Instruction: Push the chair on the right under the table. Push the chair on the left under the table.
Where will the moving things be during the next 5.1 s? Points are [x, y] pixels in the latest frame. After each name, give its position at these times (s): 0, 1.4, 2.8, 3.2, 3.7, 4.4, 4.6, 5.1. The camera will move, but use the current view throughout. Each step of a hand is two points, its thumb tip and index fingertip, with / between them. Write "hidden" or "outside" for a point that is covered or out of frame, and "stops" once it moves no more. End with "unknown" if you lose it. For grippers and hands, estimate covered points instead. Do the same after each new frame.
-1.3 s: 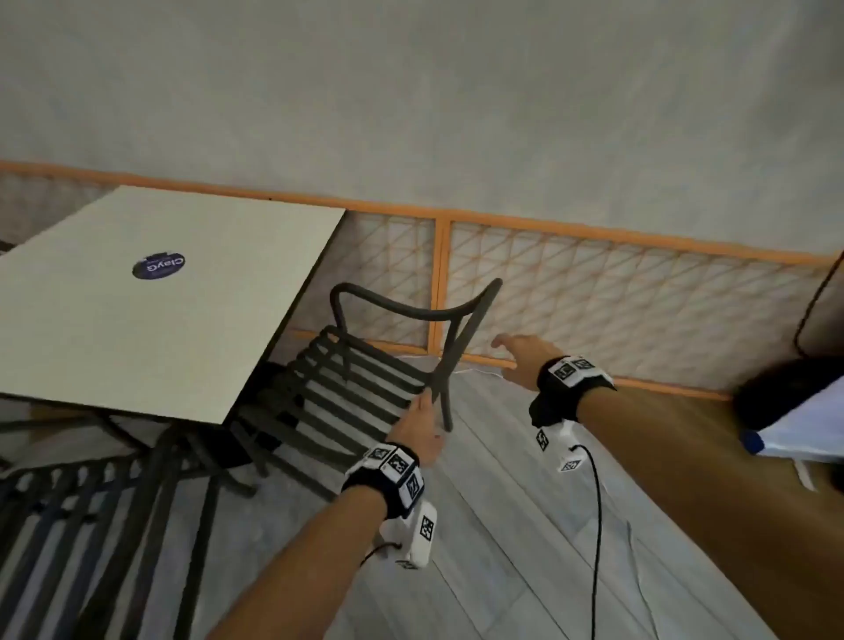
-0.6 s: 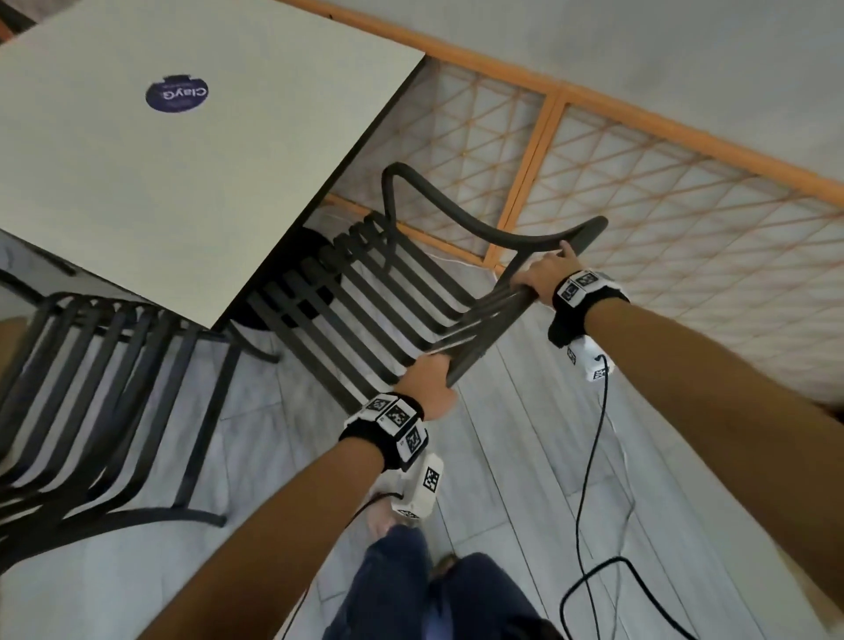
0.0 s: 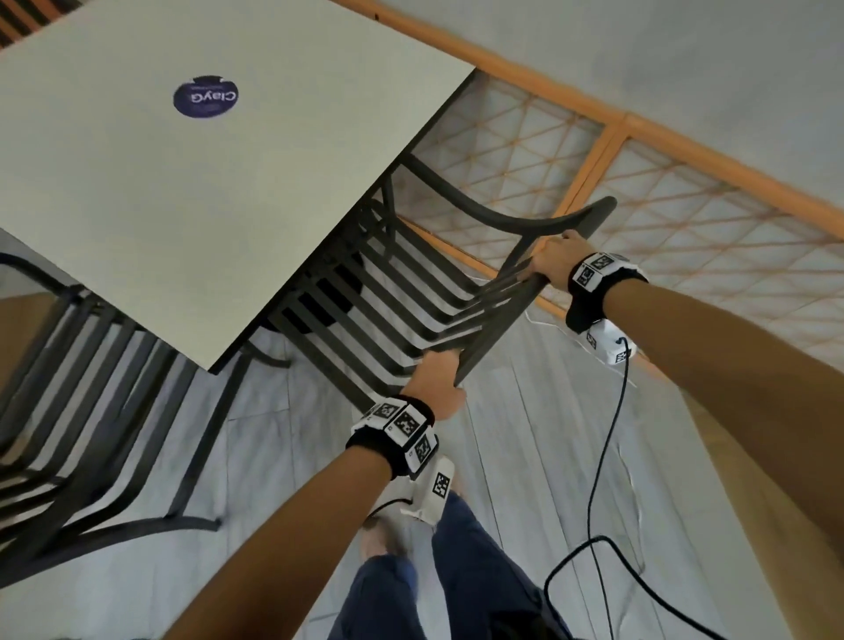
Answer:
dark slatted armchair: [433, 306] [412, 272] [51, 386] stops
dark slatted armchair: [86, 422] [86, 422] hidden outside outside outside outside outside
left hand: [456, 385]/[455, 369] [417, 362]/[428, 319] unknown
right hand: [532, 279]/[529, 277] [493, 266]/[475, 264] unknown

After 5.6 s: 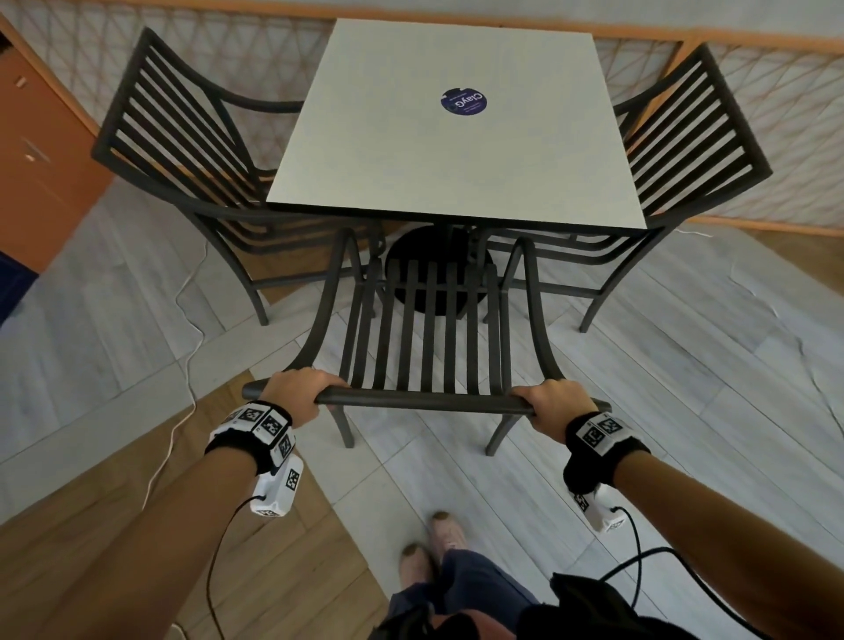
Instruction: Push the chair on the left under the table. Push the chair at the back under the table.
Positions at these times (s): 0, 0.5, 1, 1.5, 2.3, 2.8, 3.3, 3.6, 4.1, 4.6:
dark slatted armchair: [427, 338] [428, 341] [175, 116] stops
dark slatted armchair: [224, 178] [224, 178] [224, 178] [224, 178] [141, 103] [61, 30] [98, 14] [94, 10] [106, 6] outside
left hand: [310, 398]/[349, 392] [319, 400]/[341, 389] [253, 462]/[282, 394] unknown
right hand: [525, 402]/[512, 400] [506, 410]/[509, 404] [332, 369]/[343, 372] unknown

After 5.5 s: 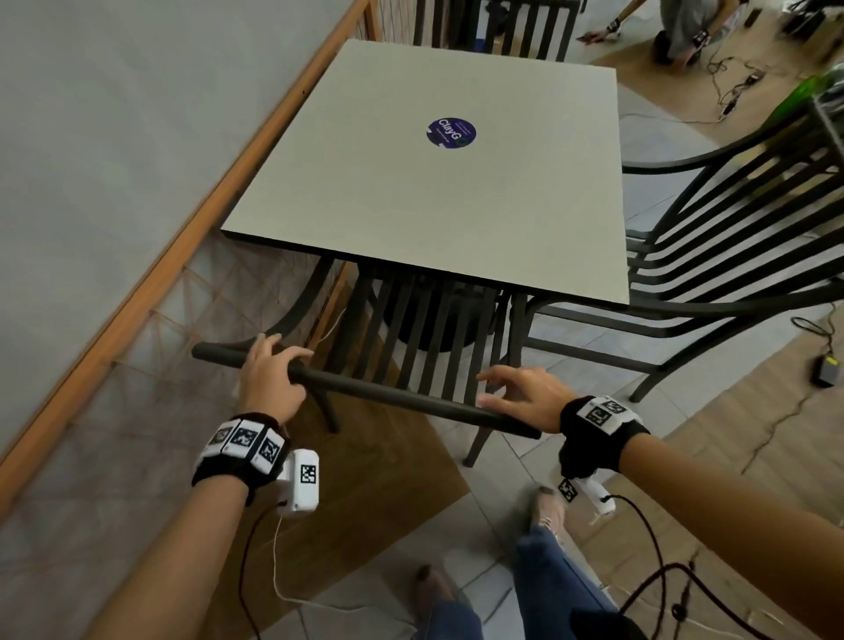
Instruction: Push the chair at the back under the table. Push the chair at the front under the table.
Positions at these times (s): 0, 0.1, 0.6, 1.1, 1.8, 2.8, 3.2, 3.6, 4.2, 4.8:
dark slatted armchair: [705, 257] [705, 257] [705, 257] [705, 257] [705, 257] [705, 257] [787, 207] [725, 230] [688, 255] [685, 260]
dark slatted armchair: [402, 343] [412, 348] [423, 364] [411, 364] [411, 361] [505, 329] stops
left hand: [303, 383]/[311, 354] [312, 386]/[305, 352] [362, 371]/[336, 385] [351, 391]/[310, 379] [356, 383]/[323, 382] [728, 262]/[681, 247] [725, 258]/[702, 254] [668, 269]/[639, 290] [674, 303]/[649, 309] [678, 300]/[652, 307]
right hand: [478, 400]/[477, 383] [518, 361]/[519, 359] [505, 342]/[520, 341] [495, 342]/[507, 332] [534, 344]/[526, 328] [788, 177]/[772, 172] [759, 148]/[742, 145] [713, 151]/[698, 151] [681, 176]/[653, 162] [695, 174]/[667, 167]

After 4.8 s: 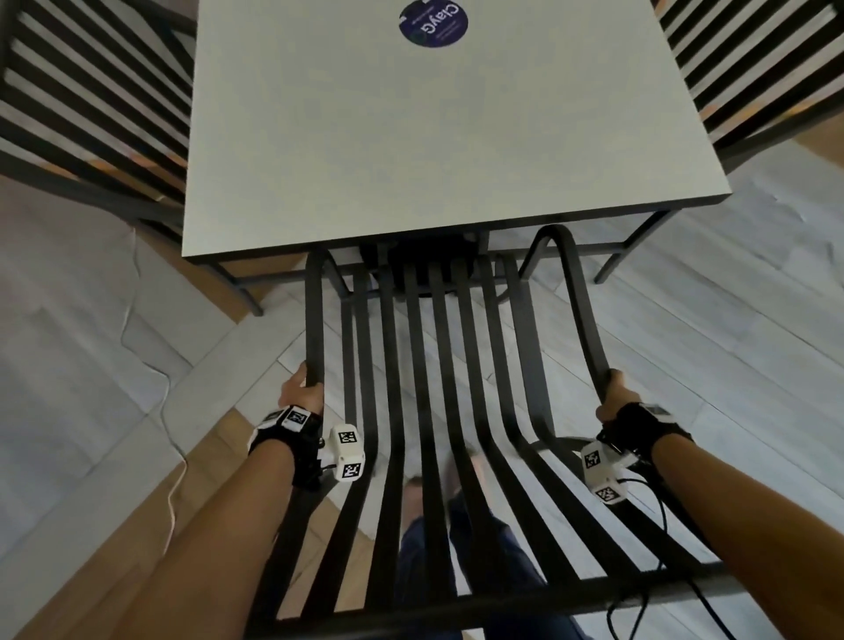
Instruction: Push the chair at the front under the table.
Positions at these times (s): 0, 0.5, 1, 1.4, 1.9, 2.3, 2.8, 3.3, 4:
dark slatted armchair: [738, 99] [738, 99] [738, 99] [738, 99] [738, 99] [727, 57] [690, 68] stops
dark slatted armchair: [448, 429] [452, 426] [488, 296] stops
left hand: [317, 386]/[312, 363] [348, 376]/[331, 344] [533, 265]/[539, 234] [787, 211]/[790, 173] outside [779, 133]/[746, 110] [704, 166]/[693, 153] [700, 172]/[696, 151] [711, 169]/[695, 157]
right hand: [602, 412]/[610, 373] [598, 400]/[610, 378] [750, 234]/[758, 199] outside outside outside outside outside outside

